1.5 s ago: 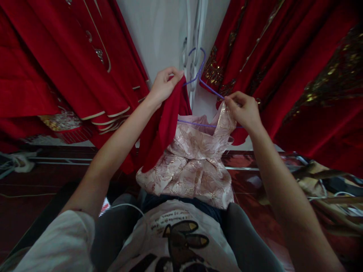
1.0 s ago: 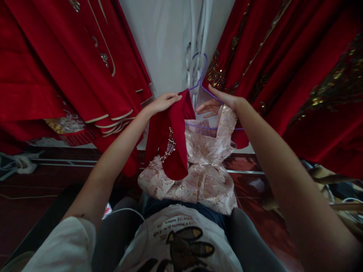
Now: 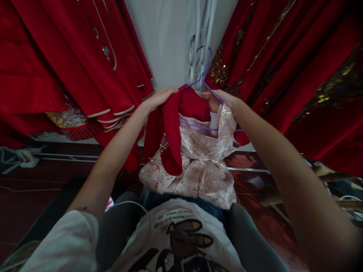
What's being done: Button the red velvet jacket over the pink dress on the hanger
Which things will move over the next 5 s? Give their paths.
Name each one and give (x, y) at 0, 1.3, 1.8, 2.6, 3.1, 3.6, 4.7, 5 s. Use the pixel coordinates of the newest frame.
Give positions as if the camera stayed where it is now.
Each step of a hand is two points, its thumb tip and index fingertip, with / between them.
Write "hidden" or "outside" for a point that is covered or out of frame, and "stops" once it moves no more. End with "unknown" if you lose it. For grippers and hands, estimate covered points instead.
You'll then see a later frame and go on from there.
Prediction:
red velvet jacket: (173, 125) (193, 111) (196, 109) (197, 115) (198, 132) stops
pink brocade dress: (197, 162) (203, 178) stops
left hand: (177, 90)/(178, 96) (185, 101)/(182, 103) (185, 105)/(182, 104) (193, 120)/(193, 121) (200, 126)/(197, 122) (198, 125)/(198, 122) stops
right hand: (201, 91)/(201, 100) (227, 124)/(233, 119) (206, 122)/(214, 114) (201, 128)/(202, 120) (202, 123)/(199, 118) (202, 122)/(202, 118) (199, 123)/(200, 117) (199, 122)/(200, 117)

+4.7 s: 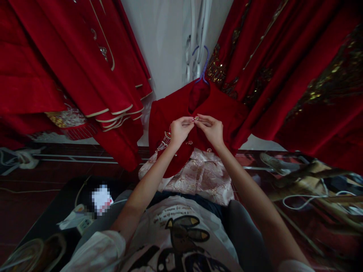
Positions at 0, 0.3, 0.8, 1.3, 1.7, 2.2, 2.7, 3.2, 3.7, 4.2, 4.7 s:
red velvet jacket: (197, 130) (196, 129) (197, 128) (197, 128) (197, 128) (196, 117) (195, 125) stops
left hand: (194, 123)/(194, 119) (193, 122)/(194, 118) (194, 121)/(195, 118) (193, 120)/(195, 119) (192, 121)/(195, 120) (188, 128)/(190, 125) (173, 135)/(167, 128) (174, 130)/(173, 130) (174, 131)/(174, 129) (175, 131)/(174, 130) (174, 134)/(173, 131)
right hand: (196, 121)/(197, 115) (195, 120)/(197, 115) (195, 119)/(198, 115) (196, 119)/(198, 115) (196, 121)/(198, 115) (192, 142)/(197, 124) (226, 126)/(227, 120) (183, 133)/(183, 127) (177, 132)/(178, 129) (178, 130)/(179, 126) (180, 131)/(178, 128)

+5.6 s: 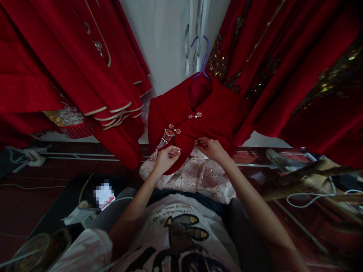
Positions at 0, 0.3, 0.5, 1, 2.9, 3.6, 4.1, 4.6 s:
left hand: (180, 154)/(180, 151) (179, 154)/(180, 151) (179, 154)/(179, 150) (179, 154)/(178, 150) (107, 195)/(100, 184) (100, 196)/(99, 186) (97, 199)/(96, 189) (98, 199)/(102, 188)
right hand: (199, 146)/(196, 140) (194, 147)/(194, 142) (194, 148)/(195, 146) (182, 149)/(182, 148) (192, 155)/(189, 152) stops

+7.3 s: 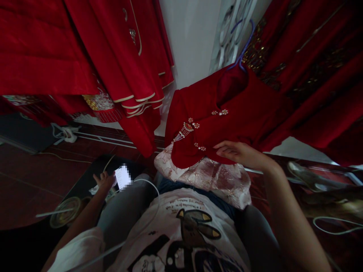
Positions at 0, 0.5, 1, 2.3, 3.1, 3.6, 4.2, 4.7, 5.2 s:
red velvet jacket: (217, 122) (217, 122) (217, 122) (221, 124) (222, 123) (223, 124) (221, 122) (228, 91) (230, 96)
left hand: (112, 178)/(113, 172) (112, 178)/(113, 170) (177, 140)/(180, 137) (198, 129)/(197, 122) (200, 125)/(201, 124) (226, 116)/(225, 112) (224, 112)/(225, 111) unknown
right hand: (219, 153)/(214, 150) (222, 153)/(217, 149) (226, 146)/(223, 145) (209, 151)/(209, 152) (235, 144)/(232, 143) (237, 145)/(233, 143) (242, 115)/(240, 110) (247, 102)/(265, 100) (282, 89)/(283, 105)

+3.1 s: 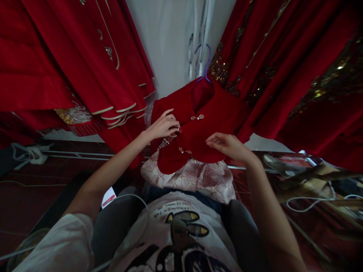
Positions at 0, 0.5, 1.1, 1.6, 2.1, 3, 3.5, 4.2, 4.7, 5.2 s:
red velvet jacket: (197, 127) (199, 128) (197, 126) (200, 99) (203, 103) (213, 117) stops
pink brocade dress: (194, 176) (194, 176) (194, 176) (194, 176) (194, 176) (198, 153) (200, 156) (195, 158) (195, 156) (197, 161)
left hand: (179, 131)/(181, 130) (200, 120)/(199, 117) (198, 117)/(200, 117) unknown
right hand: (208, 144)/(207, 144) (210, 144)/(208, 143) (209, 119)/(208, 114) (214, 108)/(228, 105) (238, 97)/(242, 109) (244, 97)/(240, 99) (244, 95)/(241, 98) (241, 98)/(238, 100) (257, 104)/(253, 106) (260, 120)/(258, 121)

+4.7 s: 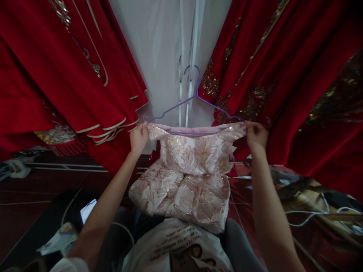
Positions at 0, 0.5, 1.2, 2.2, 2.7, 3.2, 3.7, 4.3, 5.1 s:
red velvet jacket: (205, 135) (205, 135) (205, 135) (205, 135) (205, 135) (205, 135) (205, 135) (205, 135) (154, 156)
purple hanger: (195, 95) (193, 96) (186, 95) (194, 95) (199, 94) (197, 96) (198, 94) (196, 96) (194, 95)
left hand: (148, 125)/(149, 131) (174, 136)/(174, 136) (165, 137)/(164, 138) (180, 142)/(180, 144) (142, 125)/(147, 131) (134, 128)/(137, 132) (135, 126)/(136, 133) (157, 114)/(153, 122) (155, 163)/(158, 153)
right hand: (247, 123)/(244, 124) (251, 141)/(249, 140) (259, 140)/(257, 140) (232, 111)/(230, 110) (235, 110)/(234, 116) (227, 113)/(227, 120) (230, 113)/(230, 120) (227, 114)/(227, 121) (218, 117)/(218, 124)

